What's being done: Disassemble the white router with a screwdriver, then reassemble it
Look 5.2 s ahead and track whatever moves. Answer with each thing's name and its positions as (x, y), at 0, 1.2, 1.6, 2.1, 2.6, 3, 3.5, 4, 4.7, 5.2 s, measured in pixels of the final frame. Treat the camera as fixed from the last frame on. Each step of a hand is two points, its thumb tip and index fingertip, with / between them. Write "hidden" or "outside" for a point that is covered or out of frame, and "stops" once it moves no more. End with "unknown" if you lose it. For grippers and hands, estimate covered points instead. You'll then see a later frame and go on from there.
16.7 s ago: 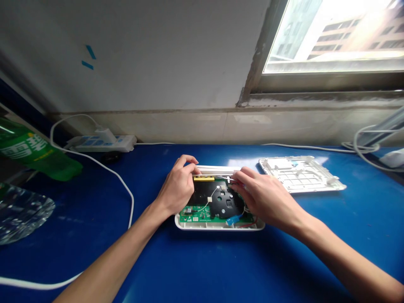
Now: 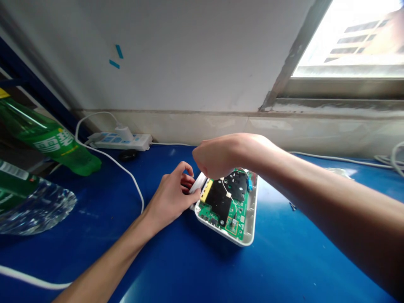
small red-handled screwdriver: hidden (217, 165) (215, 167) (252, 171) (267, 173) (246, 182) (236, 183) stops
left hand: (202, 190)/(193, 180) (209, 192)/(195, 178) (208, 192)/(196, 177) (206, 188)/(205, 184) (205, 188)/(211, 183) (200, 177)/(206, 178) (197, 178)/(205, 180) (201, 180)/(205, 181) (203, 179)/(203, 186) (214, 211)/(219, 197)
right hand: (212, 173)/(214, 179) (214, 175)/(212, 170) (213, 175)/(209, 172) (247, 173)/(238, 178) (257, 180)/(256, 184) (238, 187)/(241, 193) (236, 189)/(236, 189) stops

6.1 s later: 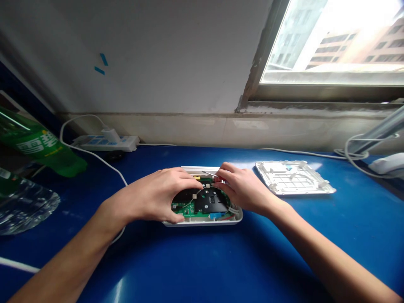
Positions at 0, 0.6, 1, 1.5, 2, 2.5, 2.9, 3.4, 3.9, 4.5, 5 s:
left hand: (185, 212)/(207, 193) (179, 212)/(200, 185) (181, 214)/(201, 191) (181, 207)/(199, 192) (178, 203)/(193, 190) (176, 202)/(188, 190) (175, 195)/(187, 185) (177, 217)/(190, 184) (185, 221)/(191, 175) (191, 218)/(192, 167) (190, 218)/(192, 166)

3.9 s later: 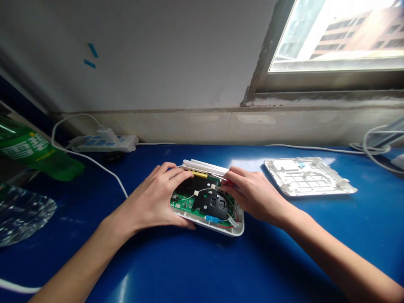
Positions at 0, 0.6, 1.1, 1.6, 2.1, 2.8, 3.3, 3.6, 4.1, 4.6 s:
small red-handled screwdriver: (226, 180) (225, 179) (226, 179) (226, 180) (226, 181) (225, 183) (229, 179) (238, 172) (252, 178) hidden
left hand: (189, 227)/(194, 176) (195, 223)/(194, 168) (195, 223)/(195, 166) (180, 178)/(175, 158) (176, 180)/(170, 164) (175, 182)/(169, 172) (177, 183)/(180, 178) (175, 187)/(180, 178) (177, 196)/(178, 183) (185, 234)/(192, 179)
right hand: (221, 186)/(227, 188) (222, 182)/(226, 187) (221, 183)/(225, 187) (223, 183)/(226, 187) (223, 182)/(227, 188) (222, 184)/(227, 190) (227, 180)/(228, 187) (230, 173)/(232, 175) (245, 181)/(246, 176) (238, 177)/(238, 178)

